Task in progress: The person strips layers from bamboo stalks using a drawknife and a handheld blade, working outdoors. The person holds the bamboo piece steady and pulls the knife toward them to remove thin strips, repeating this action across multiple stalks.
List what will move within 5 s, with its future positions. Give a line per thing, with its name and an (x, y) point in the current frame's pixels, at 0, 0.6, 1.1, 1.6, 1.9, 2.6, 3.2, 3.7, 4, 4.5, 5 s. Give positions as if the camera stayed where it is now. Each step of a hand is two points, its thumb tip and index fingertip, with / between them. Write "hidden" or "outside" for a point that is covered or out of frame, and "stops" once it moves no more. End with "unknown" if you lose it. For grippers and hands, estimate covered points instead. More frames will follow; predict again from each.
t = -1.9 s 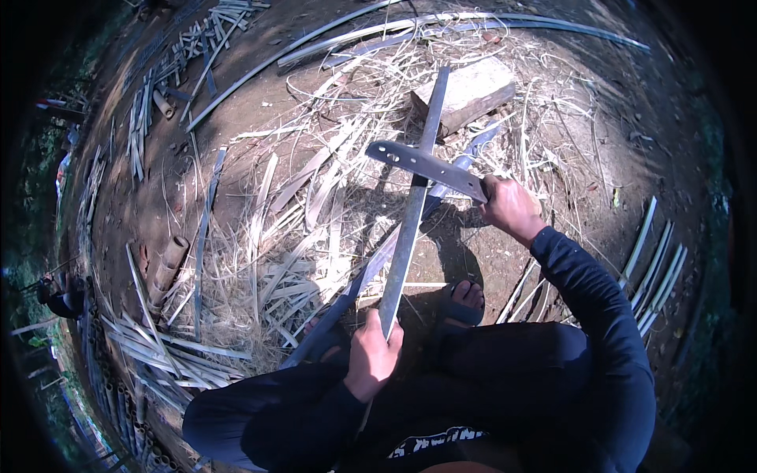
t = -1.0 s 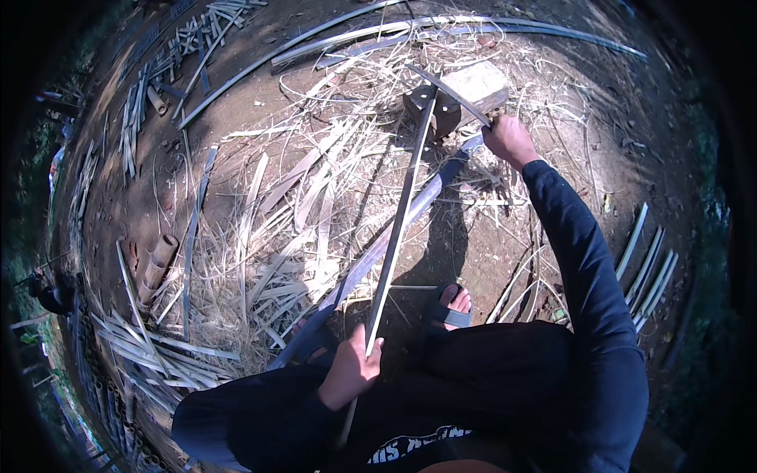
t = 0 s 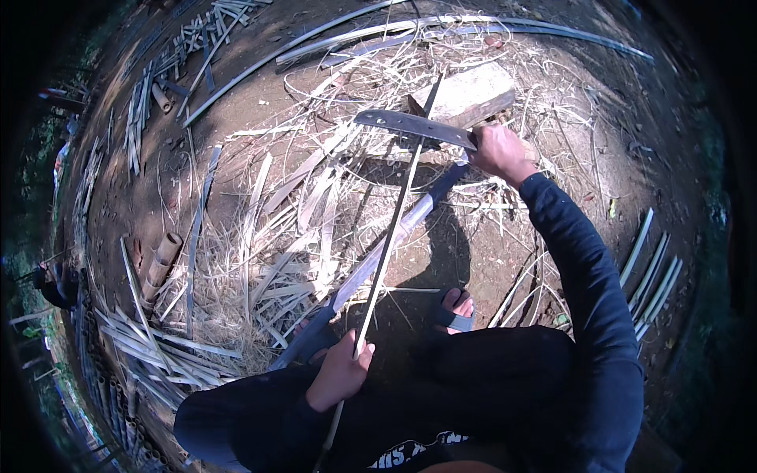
long flat bamboo strip: (392, 234) (323, 237) (202, 160) (197, 230) (256, 297) (394, 227) (401, 243) (393, 247) (397, 249) (400, 260) (387, 263)
machete with holes in the blade: (432, 130) (481, 136) (474, 173) (474, 173) (474, 173) (485, 154) (465, 173) (430, 155) (446, 147) (455, 131) (439, 134)
left hand: (374, 346)/(362, 352) (339, 310)/(329, 323) (247, 171)/(259, 188) (226, 297)/(206, 278) (181, 404)/(150, 373) (369, 278)/(379, 287) (392, 336)/(370, 332) (368, 340)/(352, 336) (359, 354)/(345, 347) (362, 355)/(350, 344) (351, 356)/(340, 349)
right hand: (475, 140)/(481, 140) (493, 175)/(508, 174) (352, 261)/(355, 232) (393, 211)/(385, 198) (445, 159)/(428, 136) (490, 202)/(509, 170) (483, 230)/(488, 194) (469, 206)/(456, 166) (481, 194)/(466, 158) (484, 172)/(474, 138) (478, 182)/(465, 147)

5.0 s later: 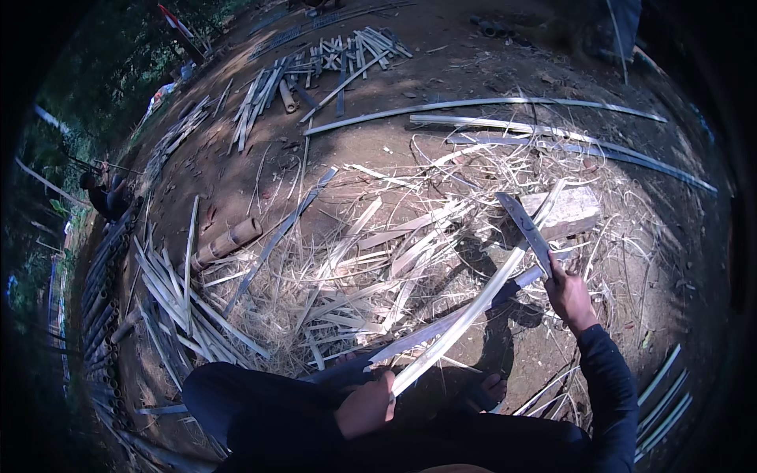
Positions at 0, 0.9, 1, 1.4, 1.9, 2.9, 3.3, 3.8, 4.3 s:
long flat bamboo strip: (459, 329) (478, 312) (478, 315) (474, 316) (483, 308) (461, 308) (472, 317) (469, 338) (465, 338)
machete with holes in the blade: (532, 236) (452, 341) (521, 265) (528, 258) (559, 233) (543, 248) (558, 241) (534, 257) (456, 312)
left hand: (393, 396)/(386, 387) (382, 409)/(376, 396) (383, 410)/(379, 395) (385, 413)/(381, 396) (394, 407)/(389, 391) (406, 397)/(385, 388) (432, 382)/(418, 373) (447, 375)/(457, 374) (447, 369)/(447, 383)
right hand: (550, 286)/(550, 254) (501, 356)/(487, 324) (547, 308)/(546, 273) (551, 298)/(547, 266) (570, 271)/(572, 240) (555, 287)/(557, 263) (558, 288)/(565, 264) (543, 307)/(545, 276) (502, 348)/(487, 319)

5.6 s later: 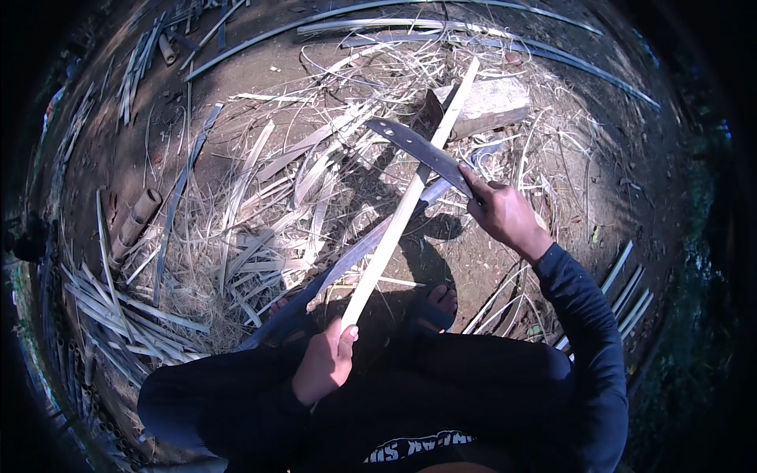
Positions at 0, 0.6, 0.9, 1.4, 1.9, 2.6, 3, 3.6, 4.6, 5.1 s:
long flat bamboo strip: (396, 227) (393, 231) (395, 221) (386, 226) (391, 232) (384, 229) (409, 229) (401, 249) (403, 236) (404, 234)
machete with holes in the blade: (433, 158) (392, 227) (430, 148) (403, 177) (460, 118) (474, 119) (392, 253) (457, 148) (467, 135) (481, 110)
left hand: (352, 329)/(350, 338) (350, 336)/(350, 348) (347, 338)/(344, 356) (332, 360)/(330, 377) (323, 369)/(322, 387) (314, 380)/(310, 399) (336, 370)/(335, 391) (332, 372)/(328, 393) (327, 383)/(322, 404) (325, 384)/(320, 405)
right hand: (468, 208)/(459, 170) (458, 237)/(436, 199) (464, 196)/(455, 158) (463, 188)/(450, 152) (477, 156)/(476, 126) (499, 159)/(502, 137) (447, 257)/(430, 221) (483, 198)/(478, 160) (499, 170)/(499, 140) (501, 149)/(499, 124)

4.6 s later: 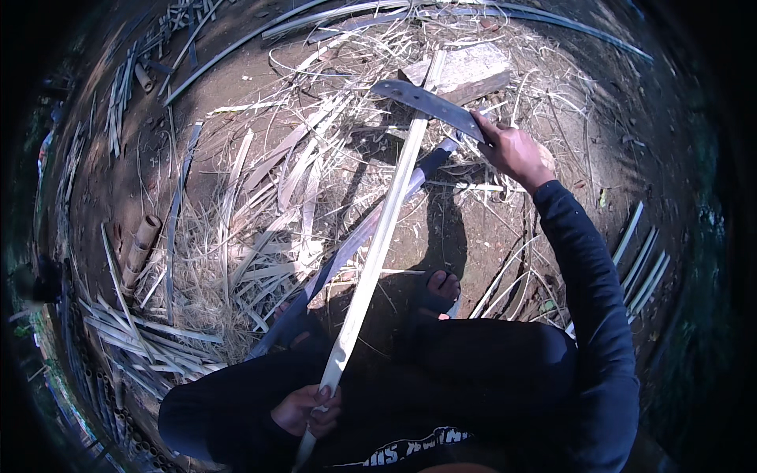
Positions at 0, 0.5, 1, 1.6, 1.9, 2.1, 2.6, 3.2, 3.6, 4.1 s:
long flat bamboo strip: (386, 227) (387, 225) (396, 227) (396, 221) (313, 242) (160, 268) (76, 373) (92, 340) (123, 291) (87, 377)
machete with holes in the blade: (442, 111) (454, 81) (450, 92) (443, 118) (467, 117) (460, 145) (310, 229) (336, 229) (342, 247) (357, 270)
left hand: (325, 385)/(324, 405) (324, 386)/(322, 406) (320, 390)/(320, 410) (333, 378)/(339, 397) (279, 370)/(289, 389) (190, 368)/(216, 389) (86, 390)/(125, 406) (105, 359)/(141, 372) (134, 346)/(163, 373) (108, 404)/(131, 423)
right hand: (482, 142)/(477, 111) (481, 119)/(476, 94) (483, 120)/(482, 96) (475, 166)/(474, 130) (478, 169)/(485, 141) (469, 179)/(474, 158) (358, 232)/(338, 209) (390, 223)/(363, 192) (389, 263)/(382, 225) (406, 277)/(409, 243)

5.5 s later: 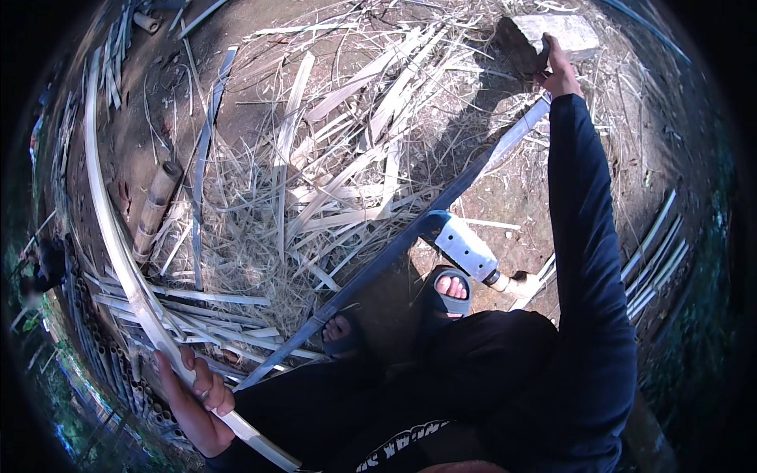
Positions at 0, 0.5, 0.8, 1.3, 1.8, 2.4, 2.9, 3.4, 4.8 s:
long flat bamboo strip: (124, 270) (126, 284) (127, 281) (159, 362) (298, 367) (350, 352) (370, 358) (382, 316) (381, 317)
machete with holes in the blade: (467, 251) (467, 251) (467, 251) (467, 251) (467, 230) (616, 290) (375, 341) (460, 178) (359, 347)
wooden block: (548, 43) (514, 70) (471, 118) (464, 129) stops
left hand: (154, 353)/(185, 364) (155, 356)/(187, 370) (159, 356)/(191, 371) (186, 414)/(226, 425) (287, 390)/(304, 398) (333, 372)/(342, 380) (356, 385)/(360, 403) (353, 384)/(356, 402) (376, 363)/(359, 347)
right hand: (547, 33)/(542, 42) (520, 70)/(514, 83) (459, 138)/(462, 159) (482, 232)/(489, 229) (479, 267)/(491, 262) (612, 316)/(625, 318) (455, 344)/(466, 334) (516, 218)/(531, 209) (433, 354)/(428, 334)

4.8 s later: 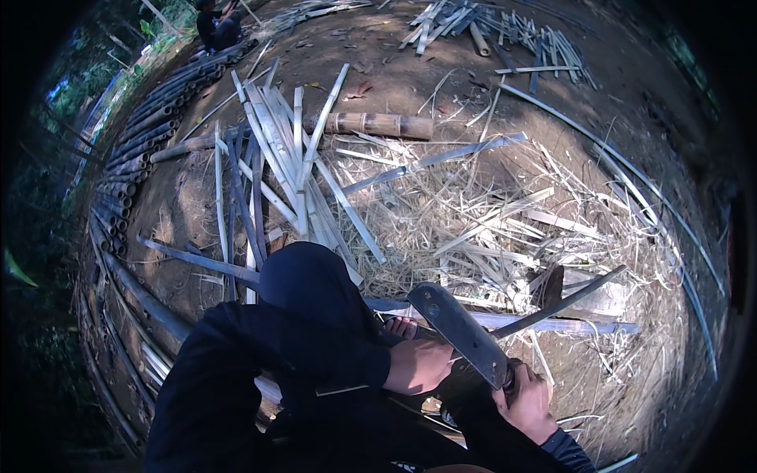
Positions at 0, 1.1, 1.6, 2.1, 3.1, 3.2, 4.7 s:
long flat bamboo strip: (491, 336) (497, 337) (494, 339) (489, 341) (477, 332) stops
machete with holes in the blade: (466, 338) (487, 346) (511, 332) (518, 332) (596, 309) (582, 308) (557, 317)
left hand: (444, 366)/(438, 347) (426, 379)/(421, 364) (377, 387)/(371, 374) (377, 387)/(369, 380) (317, 390)/(311, 382) (316, 390)/(311, 382) (323, 388)/(310, 390)
right hand: (497, 387)/(511, 369) (522, 377)/(541, 367) (524, 379)/(544, 368) (534, 377)/(549, 371) (588, 340)/(593, 348) (577, 343)/(584, 349) (551, 360)/(562, 358)

